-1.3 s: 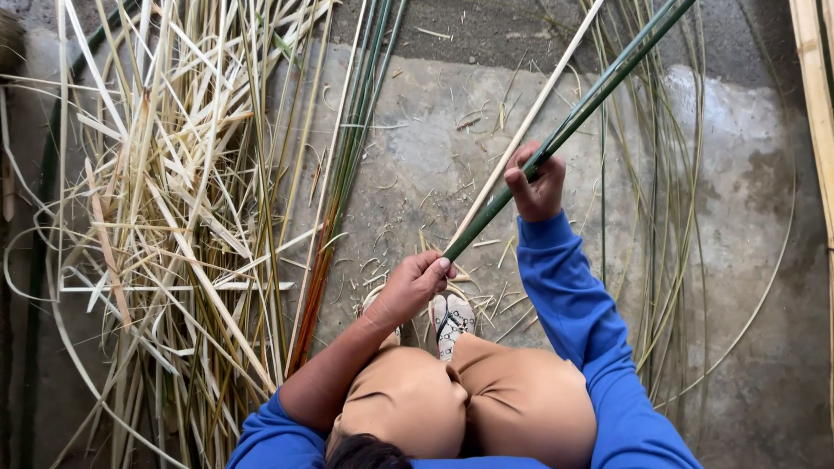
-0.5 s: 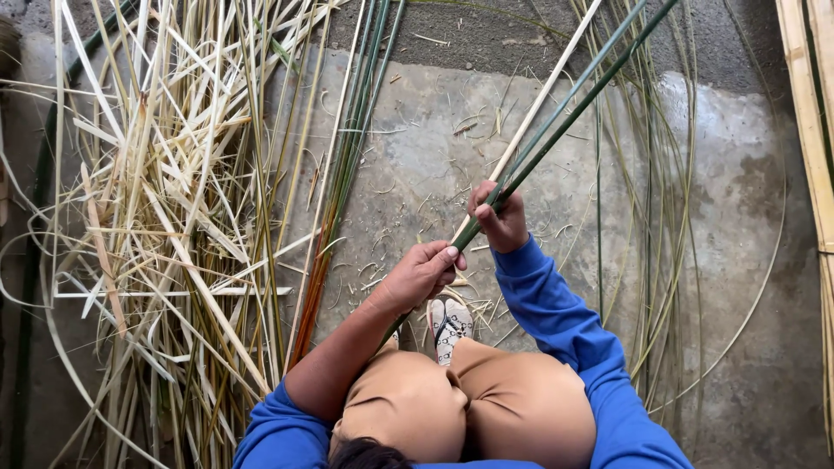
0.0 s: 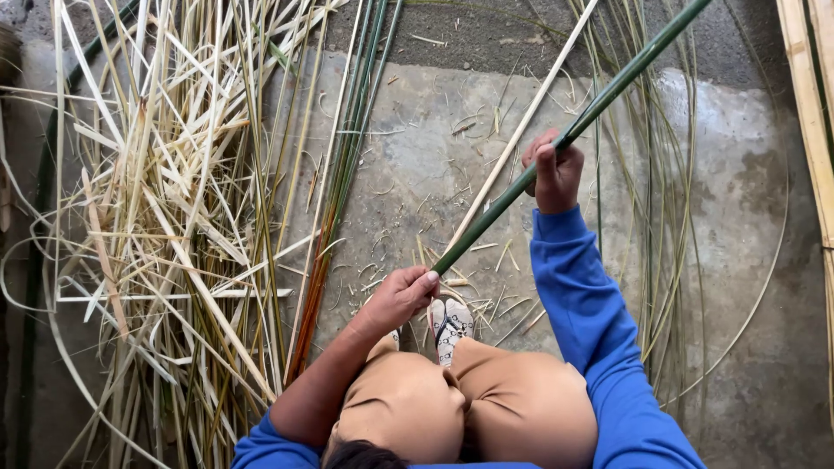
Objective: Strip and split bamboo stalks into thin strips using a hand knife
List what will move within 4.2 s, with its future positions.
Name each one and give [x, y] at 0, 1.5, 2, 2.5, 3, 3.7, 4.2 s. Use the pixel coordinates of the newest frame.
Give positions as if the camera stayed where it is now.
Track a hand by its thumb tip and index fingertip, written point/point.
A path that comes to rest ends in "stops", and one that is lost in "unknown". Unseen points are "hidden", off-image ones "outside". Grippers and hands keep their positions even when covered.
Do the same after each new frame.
small knife with dark handle: [545, 163] [542, 169] [541, 147] [529, 183] [517, 188] [491, 191] [532, 142]
green bamboo strip with orange end: [563, 141] [562, 141] [551, 139] [560, 143] [554, 144] [538, 133] [535, 138]
left hand: [433, 272]/[436, 293] [445, 276]/[450, 288] [404, 293]/[408, 310] [415, 287]/[418, 304] [431, 270]/[434, 286] [442, 262]/[444, 263] [416, 293]/[420, 295]
right hand: [551, 141]/[537, 162] [528, 150]/[516, 173] [508, 152]/[518, 167] [526, 160]/[520, 176] [505, 184]/[500, 185] [463, 199]/[477, 209] [508, 133]/[518, 162]

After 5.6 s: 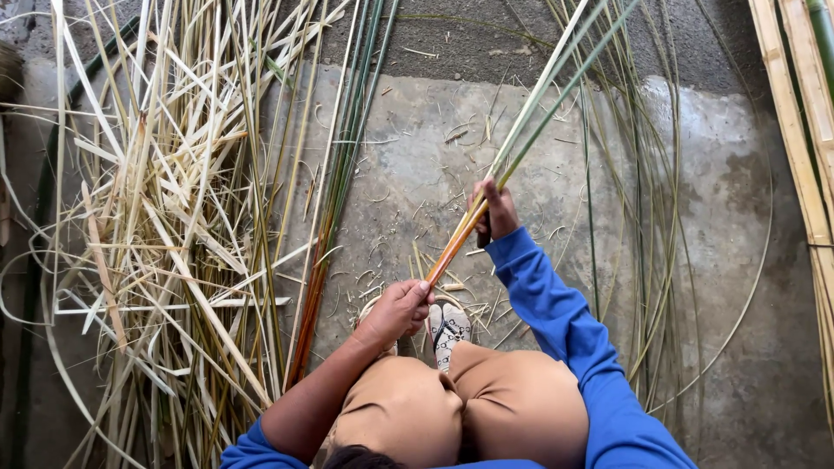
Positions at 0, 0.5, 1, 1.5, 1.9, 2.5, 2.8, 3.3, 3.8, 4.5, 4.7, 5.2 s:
small knife with dark handle: [483, 221] [471, 226] [454, 255] [462, 270] [470, 285] [485, 315] [474, 326] [476, 358] [480, 306] [472, 316] stops
green bamboo strip with orange end: [519, 154] [519, 159] [520, 178] [542, 200] [539, 210] [533, 226] [542, 215] [505, 176] [507, 196] [503, 195] [503, 209] [518, 217]
thin pale bamboo strip: hidden hidden hidden [522, 186] [516, 205] [510, 218] [515, 208] [473, 181] [482, 201] [481, 195] [481, 198] [442, 202]
left hand: [426, 280]/[430, 300] [430, 287]/[435, 303] [438, 294]/[444, 308] [439, 311]/[454, 324] [441, 309]/[448, 324] [461, 250]/[483, 263] [496, 262]/[504, 275] [438, 241]/[440, 237] [463, 246]/[466, 239] [465, 234]/[464, 231] [466, 241]/[470, 242] [424, 227]/[429, 227]
right hand: [491, 178]/[478, 200] [452, 228]/[457, 242] [441, 269]/[458, 284] [455, 277]/[466, 316] [443, 299]/[456, 338] [467, 336]/[482, 340] [464, 373]/[482, 359] [478, 396]/[490, 377] [467, 324]/[479, 328] [452, 282]/[454, 291] [445, 293]/[458, 296] [445, 311]/[453, 314]

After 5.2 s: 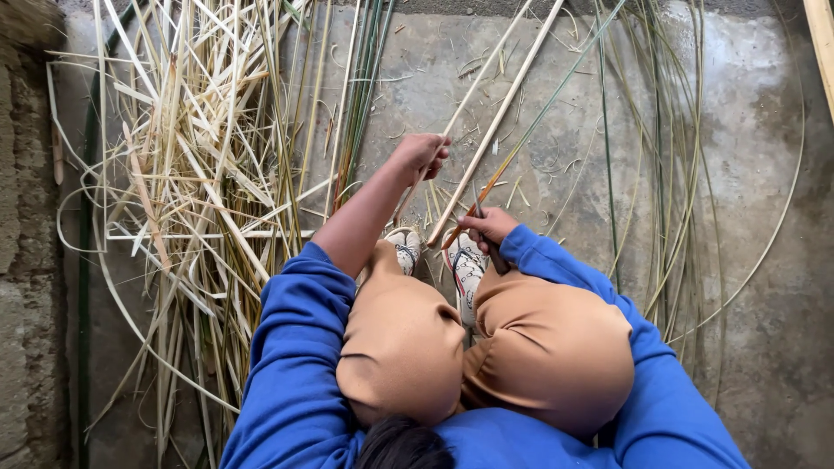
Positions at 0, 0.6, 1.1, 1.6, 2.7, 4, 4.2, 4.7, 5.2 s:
small knife with dark handle: [486, 231] [473, 154] [458, 131] [449, 147] [479, 180] [446, 177] [437, 159] [456, 162] [445, 185]
green bamboo strip with orange end: [534, 125] [520, 106] stops
thin pale bamboo strip: [459, 113] [483, 102] [477, 94] [474, 97] [441, 114] [427, 79] [460, 69] [474, 81] [476, 86]
left hand: [440, 139]/[446, 142] [475, 117]/[478, 124] [471, 105]/[481, 109] [468, 103]/[479, 107] [424, 129]/[439, 136] [384, 190]/[394, 182] [408, 166]/[420, 155] [421, 183]/[430, 188] [426, 186]/[435, 193]
right hand: [462, 221]/[470, 225] [478, 157]/[477, 180] [465, 143]/[470, 165] [461, 159]/[471, 177] [473, 174]/[467, 188] [440, 167]/[425, 156] [435, 147]/[420, 130] [451, 147]/[446, 142] [441, 178]/[436, 172]

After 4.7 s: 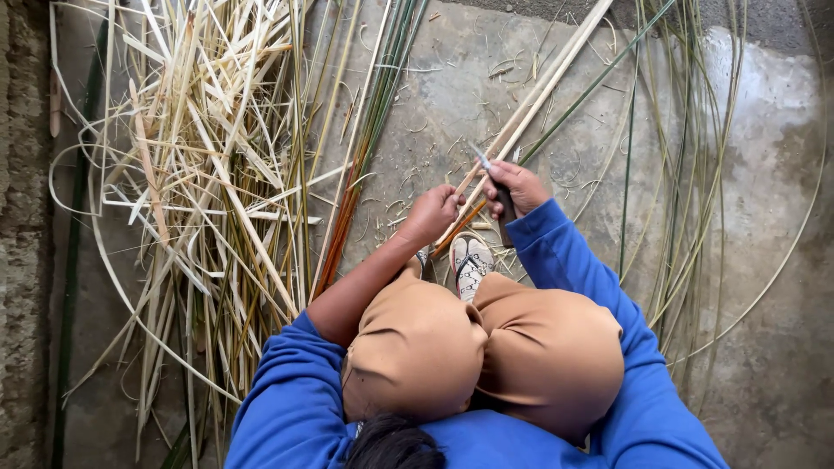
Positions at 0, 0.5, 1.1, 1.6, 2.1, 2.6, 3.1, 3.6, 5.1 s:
small knife with dark handle: [495, 184] [478, 204] [523, 189] [509, 199] [522, 170] [531, 151] [536, 144] [532, 135] [455, 181]
thin pale bamboo strip: [528, 102] [528, 105] [544, 119] [535, 123] [527, 125] [516, 133] [498, 146] [473, 164] [457, 165]
left hand: [454, 200]/[462, 206] [457, 202]/[466, 211] [446, 234]/[452, 242] [429, 236]/[437, 243] [400, 249]/[412, 256] [352, 278]/[362, 284] [309, 323]/[316, 333] [267, 370]/[282, 380] [419, 190]/[429, 183]
right hand: [493, 167]/[487, 161] [475, 196]/[470, 188] [512, 164]/[515, 162] [494, 172]/[500, 171] [517, 141]/[517, 141] [527, 129]/[521, 127] [534, 122]/[527, 120] [530, 112]/[518, 108] [448, 166]/[445, 157]

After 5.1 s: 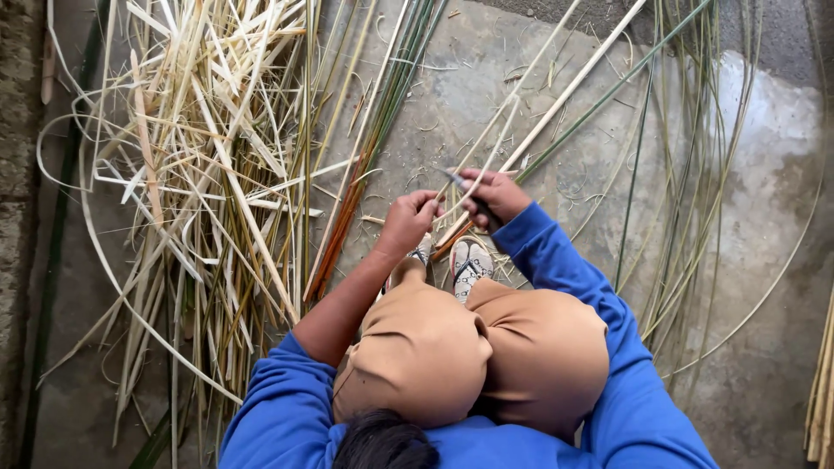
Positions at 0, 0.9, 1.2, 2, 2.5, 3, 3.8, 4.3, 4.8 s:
small knife with dark handle: [472, 198] [539, 150] [497, 186] [533, 145] [558, 129] [584, 116] [782, 100] [579, 167] [519, 199]
thin pale bamboo strip: [476, 182] [476, 182] [458, 175] [475, 172] [483, 174] [487, 176] [383, 220] [360, 187] [386, 158]
long curled pale bamboo shaving: hidden hidden hidden hidden hidden hidden [497, 288] [277, 367] [278, 350]
left hand: [434, 204]/[444, 197] [389, 268]/[397, 260] [392, 249]/[398, 244] [342, 299]/[350, 291] [300, 344]/[310, 333] [274, 379]/[283, 371] [249, 409]/[261, 410] [316, 319]/[323, 304] [342, 315]/[348, 282]
right hand: [467, 183]/[464, 173] [537, 126]/[526, 118] [484, 156]/[479, 154] [530, 120]/[522, 115] [561, 103]/[547, 98] [587, 89]/[572, 82] [825, 43]/[802, 34] [579, 138]/[573, 131] [507, 191]/[508, 186]

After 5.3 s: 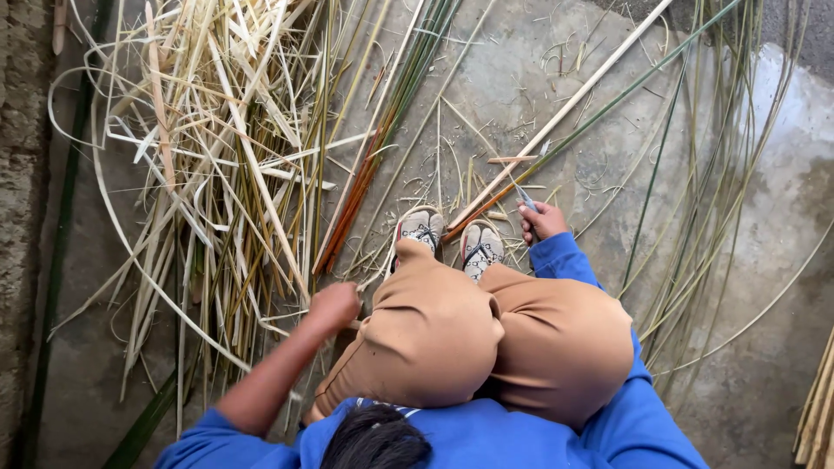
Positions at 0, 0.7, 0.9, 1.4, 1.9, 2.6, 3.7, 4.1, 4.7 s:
small knife with dark handle: [529, 206] [536, 226] [533, 225] [530, 233] [530, 234] [528, 233] [523, 234] [529, 236] [531, 240]
long curled pale bamboo shaving: [293, 318] [113, 78] [103, 55] stops
left hand: [355, 299]/[358, 301] [270, 160]/[210, 124] [400, 208]/[392, 164] [476, 201]/[485, 177] [463, 204]/[463, 198] [459, 206]/[458, 204] [390, 184]/[382, 182] [452, 37]/[444, 9] [475, 224]/[473, 214]
right hand: [522, 208]/[523, 204] [529, 224]/[528, 221] [526, 226]/[526, 223] [526, 233]/[527, 231] [524, 233]/[522, 232] [523, 233]/[522, 233] [519, 236]/[517, 236] [524, 236]/[521, 237] [527, 240]/[525, 240]

